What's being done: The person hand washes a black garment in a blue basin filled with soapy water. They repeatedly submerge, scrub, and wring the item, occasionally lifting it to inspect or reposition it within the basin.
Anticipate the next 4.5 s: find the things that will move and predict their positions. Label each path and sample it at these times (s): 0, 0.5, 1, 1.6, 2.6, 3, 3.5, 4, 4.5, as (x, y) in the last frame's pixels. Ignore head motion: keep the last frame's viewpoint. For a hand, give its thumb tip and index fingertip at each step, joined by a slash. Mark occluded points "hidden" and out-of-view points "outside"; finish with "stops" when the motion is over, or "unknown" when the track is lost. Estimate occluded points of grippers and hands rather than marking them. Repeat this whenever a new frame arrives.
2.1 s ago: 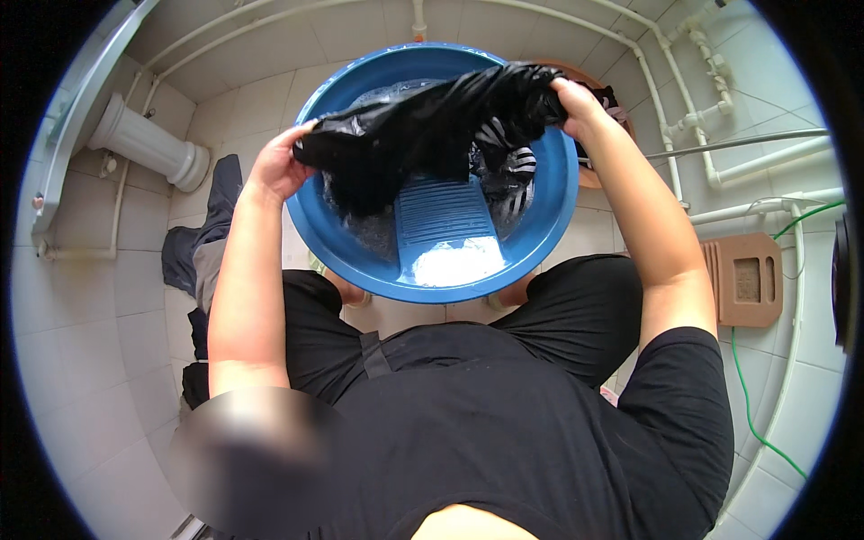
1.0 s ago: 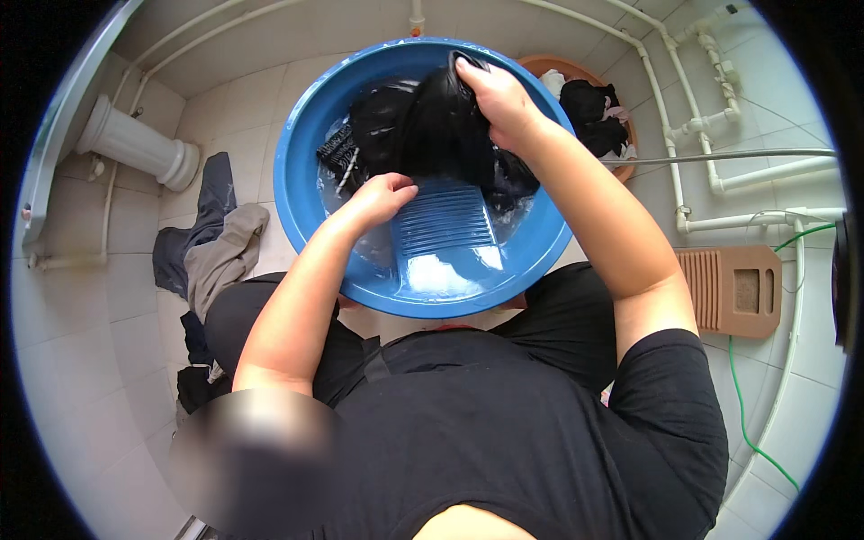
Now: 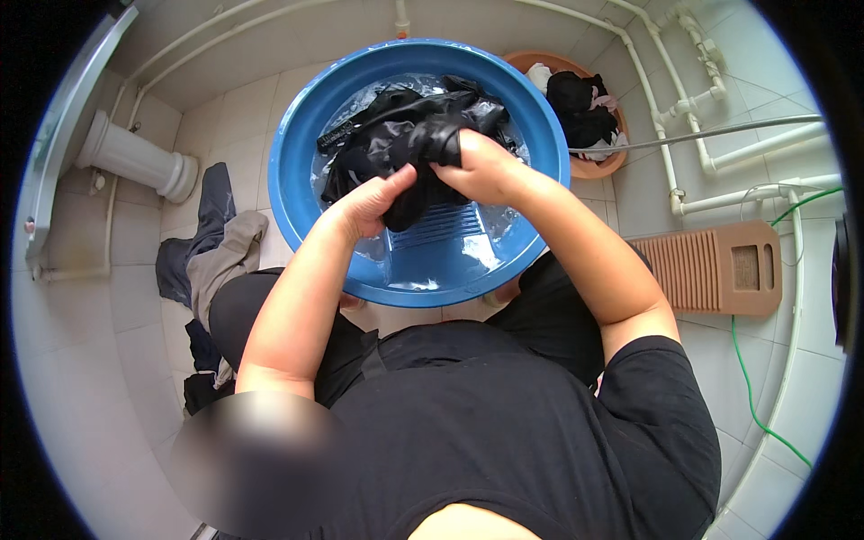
black garment with white stripes: (412, 148) (425, 105) (400, 102) (391, 118) (409, 146) (405, 140) (406, 139) (411, 144) (404, 143)
left hand: (412, 164)/(432, 173) (374, 52)/(418, 44) (236, 31)/(283, 3) (270, 66)/(315, 40) (419, 197)/(410, 191) (384, 146)/(419, 144) (406, 160)/(428, 161) (377, 137)/(411, 135) (398, 151)/(421, 151)
right hand: (435, 171)/(424, 159) (429, 121)/(446, 91) (490, 81)/(483, 86) (429, 159)/(439, 135) (496, 202)/(487, 177) (455, 153)/(462, 156) (421, 157)/(432, 166) (466, 152)/(487, 141) (470, 164)/(474, 157)

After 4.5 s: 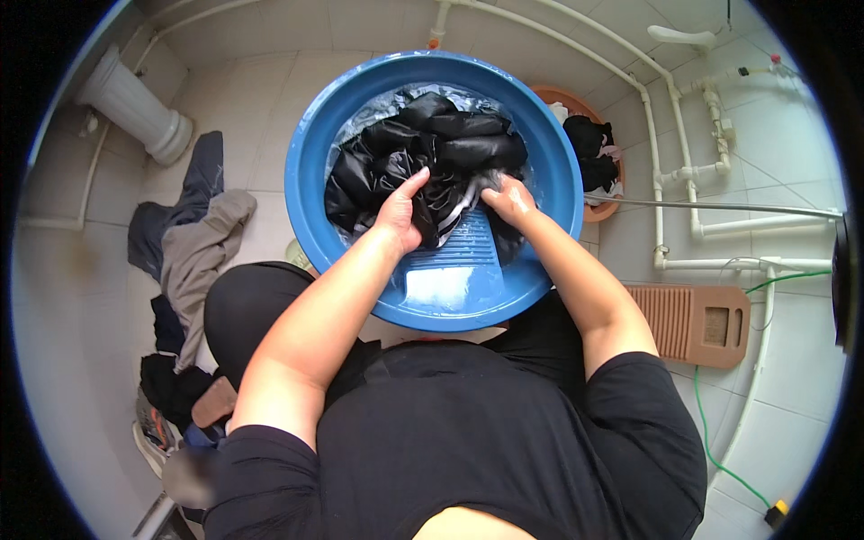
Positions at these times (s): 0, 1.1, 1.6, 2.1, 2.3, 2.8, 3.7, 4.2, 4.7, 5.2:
black garment with white stripes: (425, 159) (432, 160) (428, 162) (434, 162) (436, 160) (432, 162) (437, 160) (449, 158) (440, 159) (434, 158)
left hand: (425, 168)/(445, 172) (411, 162)/(432, 167) (420, 166)/(447, 174) (428, 181)/(446, 189) (421, 173)/(430, 195) (435, 184)/(448, 189) (420, 163)/(437, 169) (418, 171)/(440, 182) (418, 167)/(431, 169) (418, 164)/(441, 180)
right hand: (484, 193)/(486, 185) (483, 184)/(502, 177) (481, 199)/(489, 186) (434, 198)/(445, 198) (395, 248)/(412, 238) (493, 220)/(494, 194) (485, 198)/(496, 168) (428, 194)/(435, 205) (486, 205)/(501, 198) (425, 234)/(439, 223)

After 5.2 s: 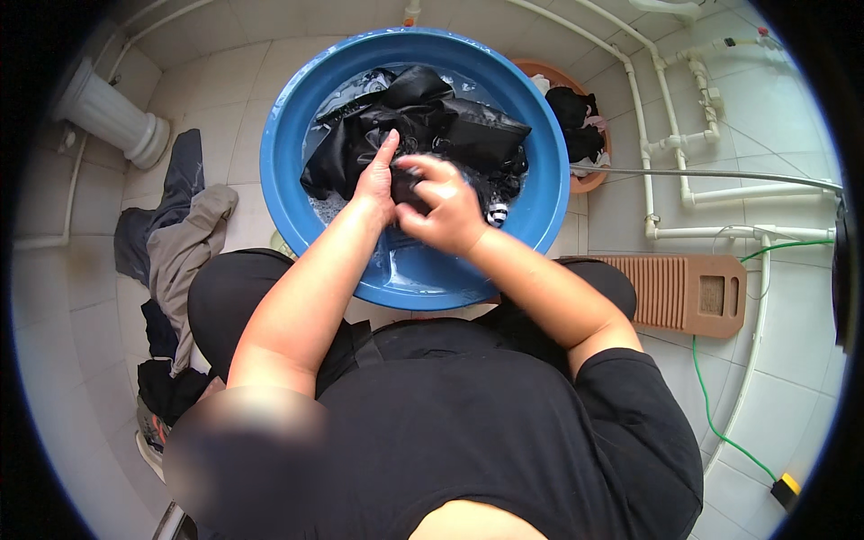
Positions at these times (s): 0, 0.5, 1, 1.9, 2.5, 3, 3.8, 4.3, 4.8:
black garment with white stripes: (412, 132) (418, 134) (419, 141) (420, 134) (412, 140) (419, 157) (429, 142) (430, 149) (433, 151)
left hand: (396, 140)/(421, 155) (386, 159)/(407, 170) (394, 145)/(409, 148) (403, 157)/(418, 161) (455, 167)/(459, 159) (332, 140)/(427, 126) (397, 154)/(421, 159) (395, 144)/(427, 156) (338, 107)/(380, 98)
right hand: (406, 210)/(421, 198) (380, 192)/(393, 190) (475, 173)/(490, 163) (411, 174)/(420, 168) (468, 165)/(456, 162) (488, 142)/(433, 133) (402, 160)/(410, 175) (374, 207)/(389, 220) (451, 154)/(449, 163)

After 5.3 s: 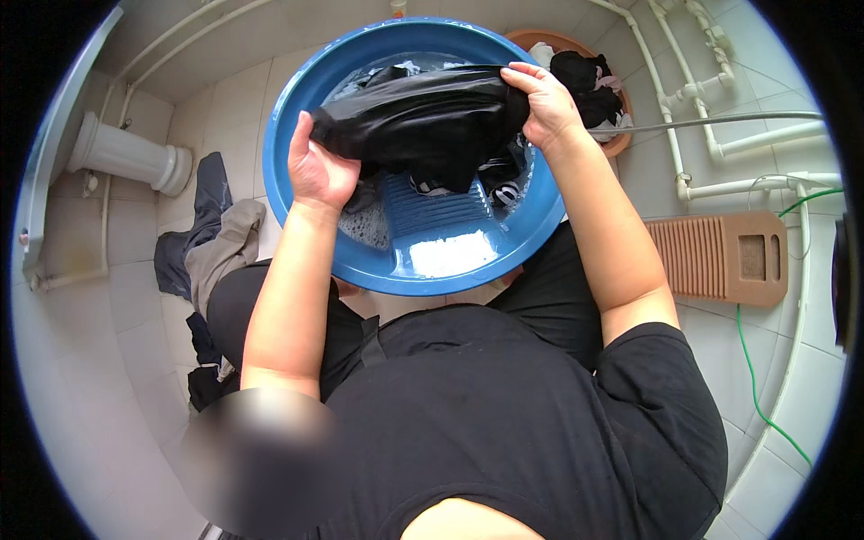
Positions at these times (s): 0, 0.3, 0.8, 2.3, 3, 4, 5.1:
black garment with white stripes: (425, 124) (449, 124) (456, 128) (425, 160) (434, 149) (427, 168) (419, 132)
left hand: (313, 108)/(348, 93) (403, 154)/(402, 123) (366, 119)/(381, 111) outside outside (413, 262)/(418, 243) (344, 122)/(335, 126)
right hand: (504, 68)/(506, 63) (536, 58)/(538, 50) (538, 55)/(537, 41) (461, 152)/(453, 155) (457, 156)/(451, 161) (492, 169)/(480, 174) (370, 108)/(376, 94)

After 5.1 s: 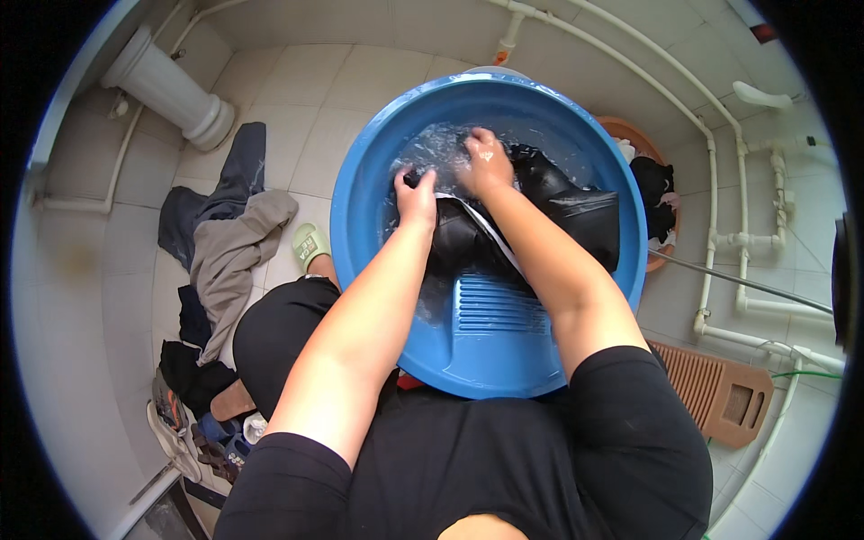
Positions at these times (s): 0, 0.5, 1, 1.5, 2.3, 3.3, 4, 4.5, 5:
black garment with white stripes: (499, 209) (519, 208) (489, 208) (506, 201) (500, 203) (509, 212) (510, 207) (507, 220) (499, 230)
left hand: (428, 168)/(413, 163) (442, 165)/(455, 170) (394, 177)/(399, 174) (400, 165)/(421, 168) (408, 174)/(434, 168) (430, 183)/(449, 186) (429, 206)/(427, 152) (451, 270)/(440, 255) (396, 181)/(422, 183)
right hand: (459, 163)/(469, 149) (452, 166)/(460, 177) (439, 132)/(444, 135) (417, 173)/(426, 163) (445, 137)/(457, 140) (430, 190)/(441, 201) (495, 231)/(509, 225) (587, 204)/(583, 203) (571, 244)/(569, 231)

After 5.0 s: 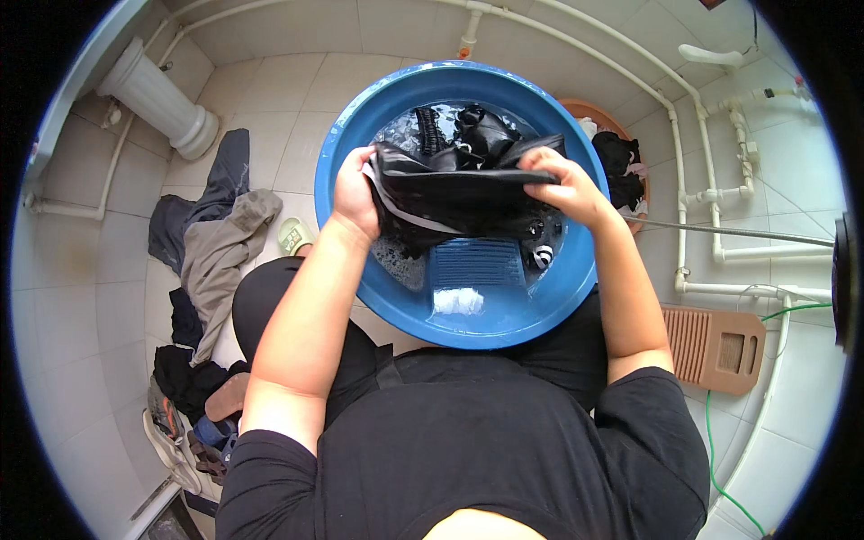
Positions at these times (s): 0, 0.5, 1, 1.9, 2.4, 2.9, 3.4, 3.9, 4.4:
black garment with white stripes: (462, 182) (464, 173) (468, 163) (458, 172) (470, 167) (485, 175) (470, 182) (482, 174) (483, 179)
left hand: (370, 147)/(392, 146) (394, 168)/(406, 171) (385, 148)/(397, 145) (387, 154)/(377, 159) (398, 144)/(398, 149) (405, 161)/(411, 175) (374, 175)/(365, 173) (393, 158)/(400, 156) (413, 184)/(418, 183)
right hand: (530, 192)/(527, 181) (419, 150)/(421, 147) (382, 185)/(389, 167) (421, 144)/(437, 126) (376, 206)/(392, 197) (386, 207)/(400, 214) (413, 171)/(427, 157) (388, 210)/(402, 197) (393, 214)/(411, 224)

